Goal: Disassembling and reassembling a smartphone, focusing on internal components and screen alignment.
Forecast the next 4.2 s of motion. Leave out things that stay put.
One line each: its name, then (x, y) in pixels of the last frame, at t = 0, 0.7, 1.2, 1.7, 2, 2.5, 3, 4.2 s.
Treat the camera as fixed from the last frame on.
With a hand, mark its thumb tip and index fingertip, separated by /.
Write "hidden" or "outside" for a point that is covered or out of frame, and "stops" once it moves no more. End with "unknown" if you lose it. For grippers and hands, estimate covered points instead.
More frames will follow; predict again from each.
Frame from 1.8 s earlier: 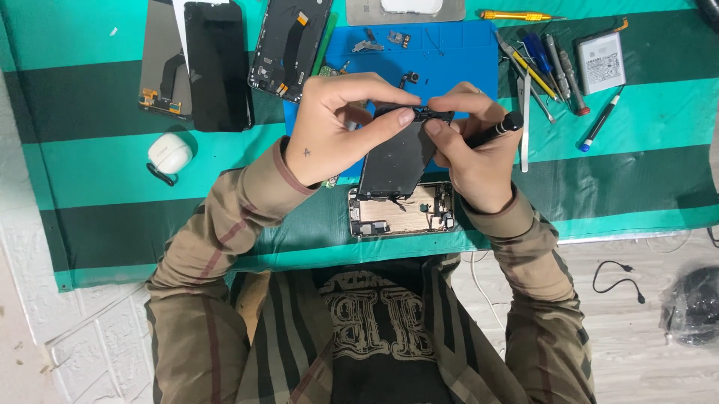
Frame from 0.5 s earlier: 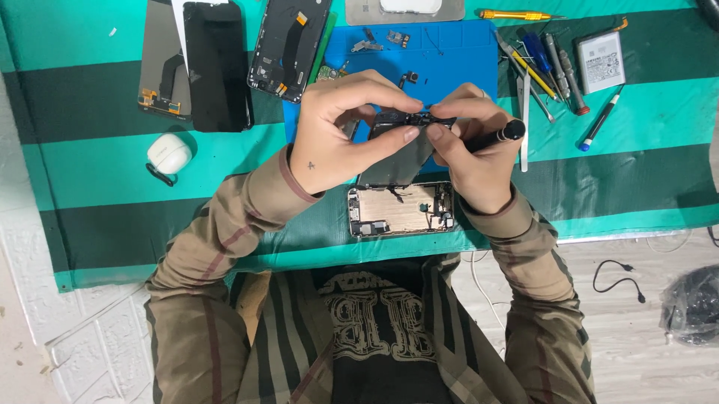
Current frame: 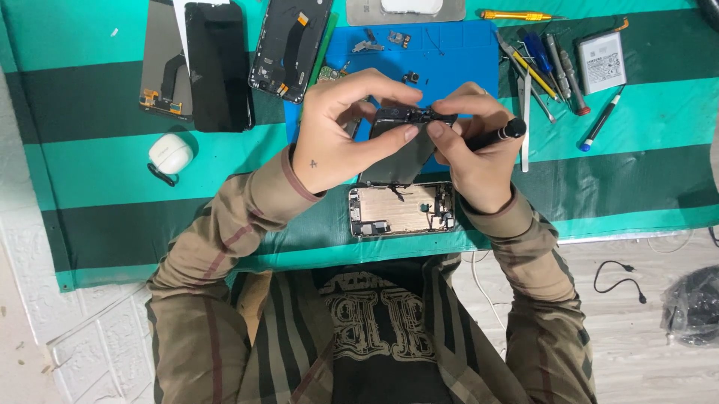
cracked black phone screen assembly: (398, 149) (403, 136) (370, 98) (347, 103) (343, 103) (344, 100) (345, 100) (515, 43)
black precision screwdriver: (495, 136) (512, 99) hidden hidden hidden hidden hidden (428, 148)
left hand: (417, 125)/(417, 102) (411, 129)/(418, 111) (362, 116)/(352, 78) (360, 140)/(362, 137) (358, 145)/(362, 138) (357, 149)/(363, 135) (357, 147)/(363, 133) (402, 175)/(398, 175)
right hand: (437, 122)/(438, 112) (458, 88)/(465, 51) (449, 84)/(452, 69) (409, 139)/(393, 119) (393, 155)/(388, 129) (383, 166)/(387, 125) (379, 158)/(389, 117) (550, 40)/(554, 18)

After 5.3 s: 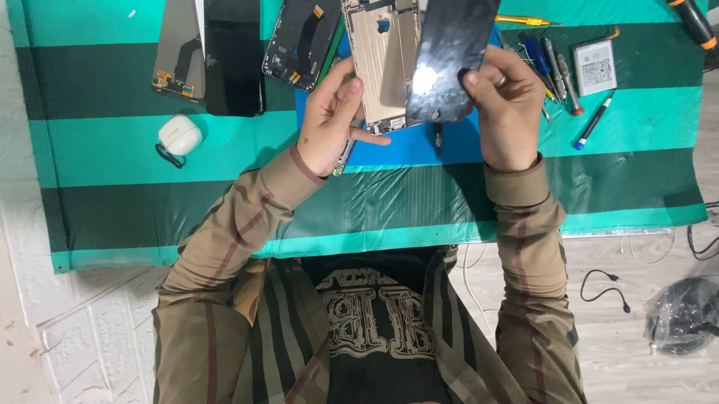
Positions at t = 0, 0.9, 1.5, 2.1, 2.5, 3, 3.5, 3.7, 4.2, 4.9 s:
cracked black phone screen assembly: (452, 54) (410, 63) (410, 66) (403, 73) (402, 85) (406, 77) (392, 57) (395, 57) (390, 61) (372, 54)
gold iPhone rear housing: (384, 62) (374, 64) (376, 67) (402, 75) (402, 88) (406, 79) (392, 59) (394, 59) (388, 63) (415, 55)
left hand: (359, 91)/(364, 55) (378, 109)/(385, 62) (377, 111)/(381, 66) (387, 116)/(384, 63) (385, 112)/(396, 76) (390, 122)/(393, 66) (375, 111)/(354, 43) (378, 110)/(357, 40) (375, 107)/(354, 42) (374, 100)/(331, 37)
right hand: (470, 76)/(476, 48) (429, 97)/(436, 67) (419, 100)/(441, 77) (425, 82)/(424, 79) (421, 88)/(432, 53) (420, 89)/(426, 81) (420, 116)/(424, 80) (417, 117)/(427, 77) (415, 114)/(419, 78) (407, 110)/(416, 83)

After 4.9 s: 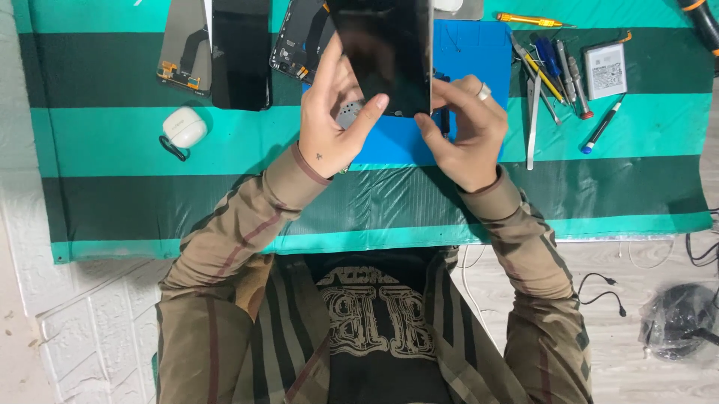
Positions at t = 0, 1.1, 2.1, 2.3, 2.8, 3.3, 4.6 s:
cracked black phone screen assembly: (384, 50) hidden (397, 115) (403, 112) (391, 101) (430, 90) hidden
gold iPhone rear housing: (430, 54) (355, 72) (410, 120) (430, 104) (412, 78) (433, 73) (388, 96)
left hand: (385, 98)/(343, 32) (375, 107)/(348, 36) (410, 162)/(397, 70) (410, 123)/(393, 71) (382, 98)/(404, 77) (378, 99)/(371, 65) (378, 115)/(404, 124)
right hand: (417, 110)/(428, 81) (381, 146)/(385, 118) (384, 158)/(401, 85) (398, 146)/(395, 114) (445, 105)/(424, 95) (490, 94)/(470, 76) (423, 133)/(425, 112)

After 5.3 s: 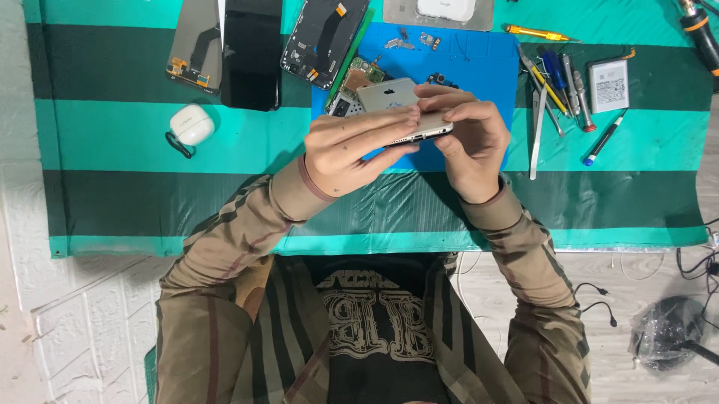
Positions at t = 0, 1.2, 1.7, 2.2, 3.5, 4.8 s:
cracked black phone screen assembly: (413, 140) hidden hidden (426, 148) (404, 156) (394, 122)
gold iPhone rear housing: (402, 109) (401, 110) (403, 109) (408, 112) (398, 105) (378, 75)
left hand: (414, 135)/(415, 131) (402, 133)/(414, 139) (416, 151)/(411, 142) (396, 141)/(410, 136) (396, 154)/(389, 127) (355, 83)/(350, 72)
right hand: (438, 137)/(441, 119) (436, 151)/(443, 133) (436, 149)/(449, 131) (429, 144)/(442, 155) (429, 169)/(429, 158) (421, 164)/(419, 158)

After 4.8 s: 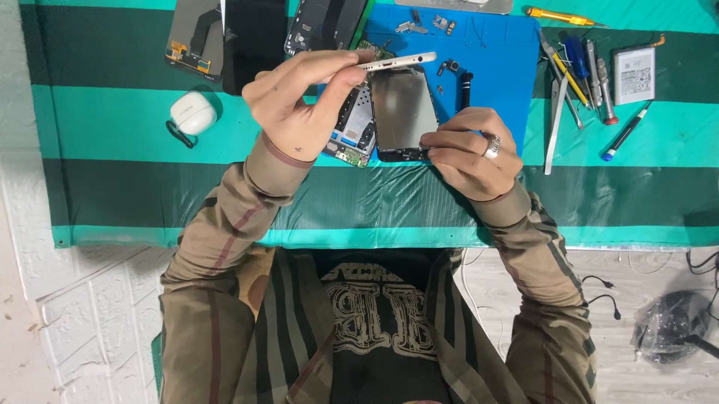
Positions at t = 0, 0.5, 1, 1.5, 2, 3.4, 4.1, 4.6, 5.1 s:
gold iPhone rear housing: (388, 63) (374, 25) (378, 37) (406, 62) (405, 59) (403, 57) (401, 62) stops
left hand: (362, 71)/(357, 60) (309, 38)/(309, 23) (328, 52)/(328, 39) (354, 94)/(354, 85) (359, 86)/(356, 79) (378, 89)/(376, 79) (376, 90)/(378, 83) (369, 86)/(364, 78) (371, 90)/(364, 80)
right hand: (431, 159)/(429, 152) (425, 154)/(418, 146) (423, 157)/(417, 149) (422, 163)/(421, 162) (398, 159)/(405, 157) (412, 153)/(409, 155) (417, 154)/(411, 151) (430, 143)/(426, 141) (429, 144)/(423, 143)

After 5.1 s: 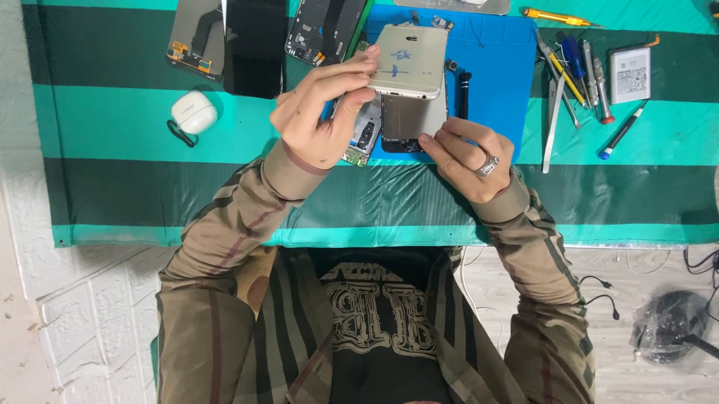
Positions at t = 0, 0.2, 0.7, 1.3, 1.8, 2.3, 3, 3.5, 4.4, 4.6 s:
cracked black phone screen assembly: (413, 112) (414, 112) (413, 116) (411, 118) (411, 121) (409, 124) (411, 125) (429, 140) (441, 131) (432, 132)
gold iPhone rear housing: (408, 62) (408, 62) (411, 64) (411, 68) (413, 70) (413, 70) (414, 71) (431, 88) (428, 91) (426, 96)
left hand: (374, 87)/(368, 76) (374, 87)/(368, 76) (378, 91)/(374, 80) (380, 92)/(374, 81) (383, 100)/(378, 85) (381, 101)/(377, 89) (383, 103)/(379, 91) (410, 133)/(404, 126) (412, 121)/(428, 122) (415, 117)/(428, 116)
right hand: (431, 142)/(425, 140) (430, 141)/(423, 139) (430, 139)/(421, 139) (423, 144)/(421, 141) (427, 144)/(424, 140) (427, 148)/(423, 142) (425, 144)/(421, 141) (441, 137)/(443, 139) (445, 127)/(452, 133) (443, 129)/(451, 135)

